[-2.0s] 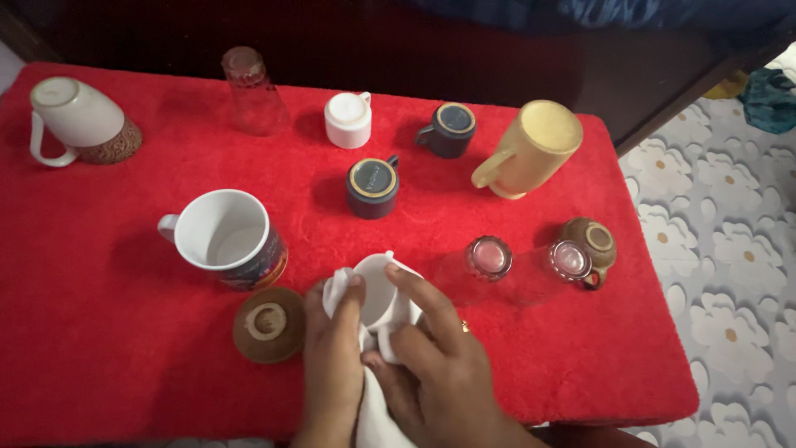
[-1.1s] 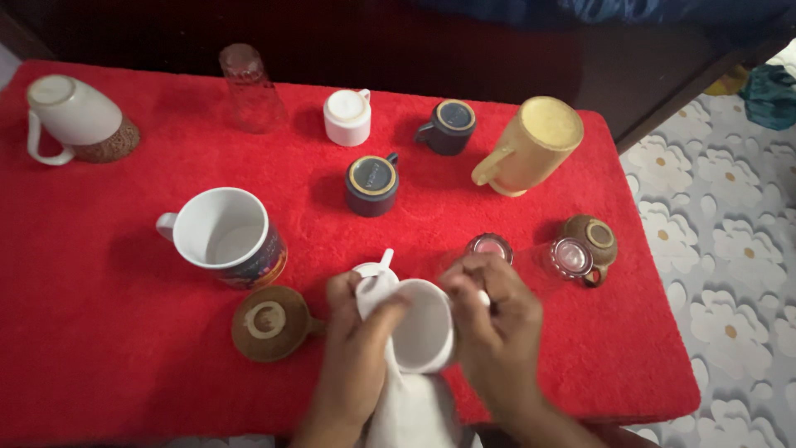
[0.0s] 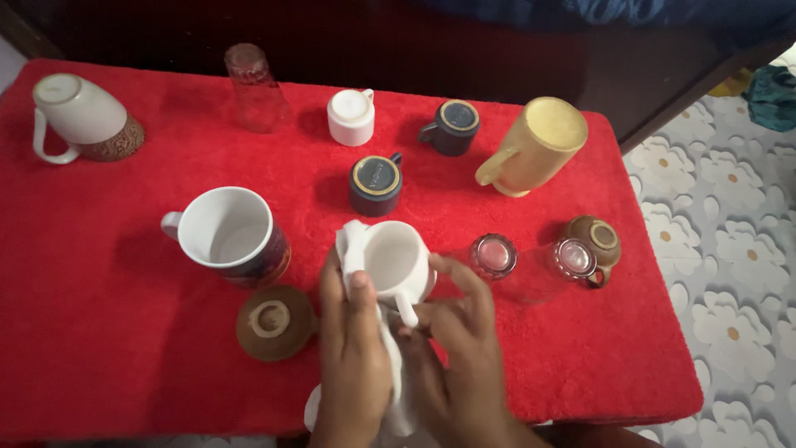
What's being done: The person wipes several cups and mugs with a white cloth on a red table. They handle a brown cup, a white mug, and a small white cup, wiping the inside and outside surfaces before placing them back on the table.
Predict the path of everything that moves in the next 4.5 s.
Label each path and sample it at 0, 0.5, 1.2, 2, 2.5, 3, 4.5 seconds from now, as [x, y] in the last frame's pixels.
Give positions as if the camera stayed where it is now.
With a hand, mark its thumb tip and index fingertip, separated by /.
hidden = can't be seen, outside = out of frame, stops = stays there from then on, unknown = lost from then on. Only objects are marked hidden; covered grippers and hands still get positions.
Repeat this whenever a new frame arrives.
small white cup: [394, 263] [439, 310] [346, 276] [423, 317] [360, 287] [378, 291] [400, 278]
white cloth: [387, 348] [410, 380] [354, 367] [401, 393] [363, 389] [391, 390] [397, 374]
left hand: [352, 278]/[355, 238] [397, 287]/[414, 262] [309, 268]/[311, 247] [383, 278]/[401, 264] [312, 270]/[331, 263] [335, 262]/[362, 260] [360, 265]/[362, 242]
right hand: [409, 331]/[409, 312] [489, 260]/[462, 267] [366, 365]/[367, 320] [460, 266]/[447, 275] [368, 368]/[368, 344] [407, 332]/[410, 324] [421, 299]/[410, 309]

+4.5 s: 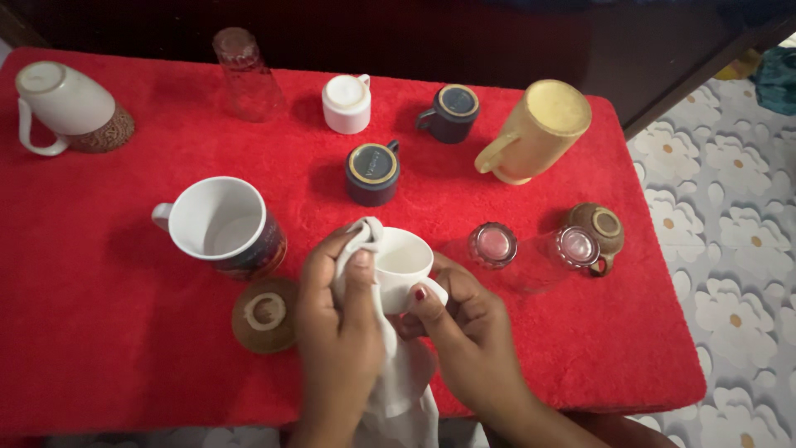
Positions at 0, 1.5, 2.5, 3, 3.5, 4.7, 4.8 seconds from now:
small white cup: [400, 269] [408, 282] [424, 304] [386, 287] [374, 284] [399, 277] [410, 278]
white cloth: [398, 367] [395, 373] [399, 379] [391, 382] [387, 384] [386, 387] [392, 393]
left hand: [359, 256]/[362, 232] [385, 275]/[375, 246] [389, 304]/[397, 259] [361, 288]/[361, 248] [357, 282]/[360, 253] [364, 286]/[366, 242] [373, 294]/[382, 248]
right hand: [422, 290]/[411, 301] [456, 258]/[442, 263] [418, 315]/[446, 284] [400, 334]/[433, 302] [380, 337]/[421, 329] [403, 323]/[435, 314] [403, 326]/[425, 310]

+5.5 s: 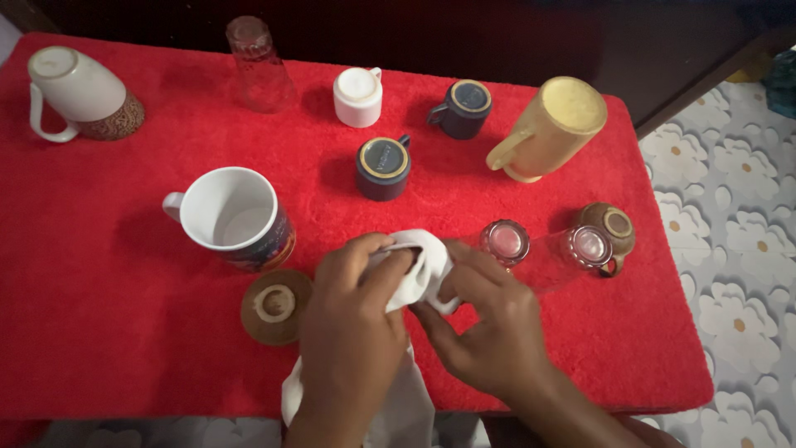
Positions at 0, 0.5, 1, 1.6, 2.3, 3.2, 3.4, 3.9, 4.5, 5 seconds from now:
small white cup: [427, 266] [436, 252] [419, 285] [428, 261] [426, 267] [420, 274] [422, 269] [411, 273] [391, 273] [407, 274]
white cloth: [404, 388] [405, 386] [398, 387] [399, 385] [402, 382] [401, 384] [402, 385] [390, 372] [406, 386] [400, 370]
left hand: [397, 290]/[410, 252] [390, 289]/[408, 253] [386, 285]/[402, 249] [384, 284]/[399, 246] [384, 280]/[400, 245] [379, 279]/[391, 240] [376, 290]/[383, 237] [385, 268]/[386, 238] [384, 279]/[392, 257] [389, 270]/[391, 230]
right hand: [419, 305]/[434, 284] [426, 296]/[443, 275] [410, 311]/[430, 295] [420, 300]/[441, 289] [421, 301]/[436, 284] [414, 310]/[436, 299] [413, 315]/[440, 304] [416, 318]/[455, 314] [402, 324]/[440, 317] [425, 318]/[463, 312]

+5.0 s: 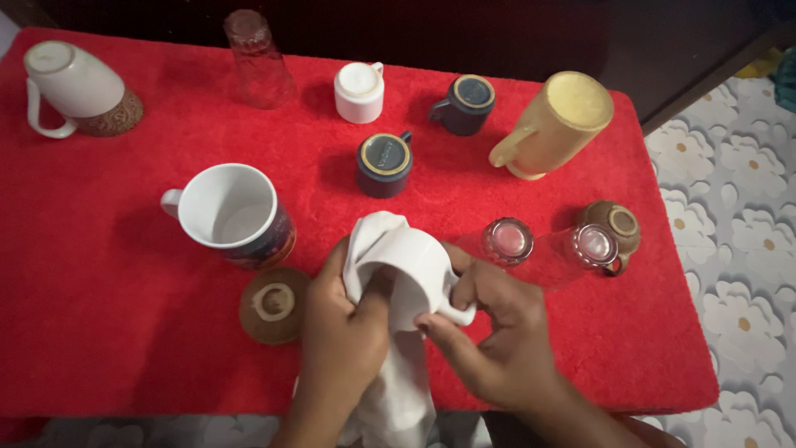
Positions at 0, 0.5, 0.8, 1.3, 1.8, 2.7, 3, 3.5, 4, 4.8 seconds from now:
small white cup: [405, 276] [405, 257] [408, 273] [385, 274] [423, 284] [402, 272] [412, 286] [420, 291] [422, 294] [431, 300]
left hand: [387, 272]/[389, 231] [386, 268]/[379, 238] [398, 282]/[389, 234] [373, 269]/[364, 232] [401, 278]/[396, 239] [362, 244]/[381, 237] [372, 244]/[392, 243] [385, 249]/[403, 251] [387, 248]/[407, 247] [396, 258]/[417, 250]
right hand: [423, 321]/[461, 315] [415, 305]/[448, 303] [450, 285]/[452, 306] [394, 318]/[428, 297] [417, 296]/[430, 247] [415, 290]/[410, 245] [434, 283]/[411, 246] [448, 262]/[429, 278] [464, 252]/[435, 263] [476, 244]/[454, 274]

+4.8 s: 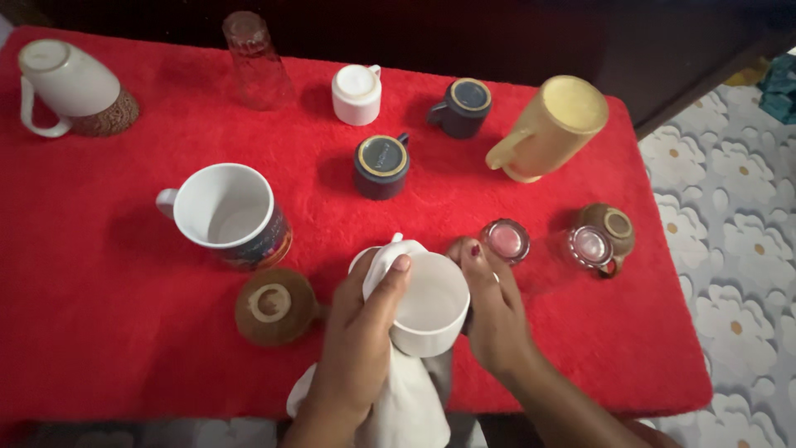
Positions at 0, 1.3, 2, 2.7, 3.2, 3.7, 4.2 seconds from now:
small white cup: [429, 304] outside hidden hidden hidden hidden [645, 357]
white cloth: [403, 388] hidden hidden hidden hidden outside [363, 359]
right hand: [475, 248]/[452, 278] outside unknown

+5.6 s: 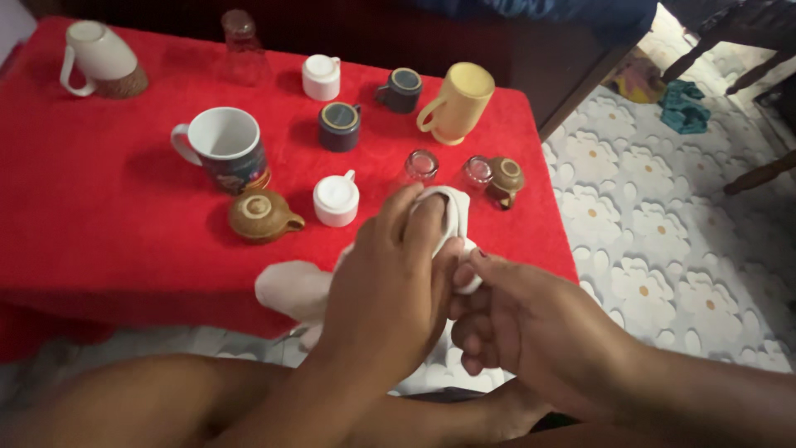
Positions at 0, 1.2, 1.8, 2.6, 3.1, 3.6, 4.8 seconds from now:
small white cup: [460, 251] [440, 261] [422, 262] [423, 248] [412, 239] [422, 226] [422, 226]
white cloth: [321, 289] [404, 325] [391, 324] [333, 267] [280, 268] [140, 205] [98, 206]
left hand: [452, 247]/[433, 203] [416, 217]/[422, 219] [400, 229]/[402, 218] [356, 182]/[335, 212] [311, 202]/[283, 194] [34, 77]/[10, 72] [2, 154]/outside
right hand: [483, 251]/[461, 289] [475, 229]/[447, 268] [441, 244]/[441, 271] [450, 242]/[446, 263] [436, 247]/[448, 239] [468, 147]/[480, 128] [65, 157]/[53, 98]

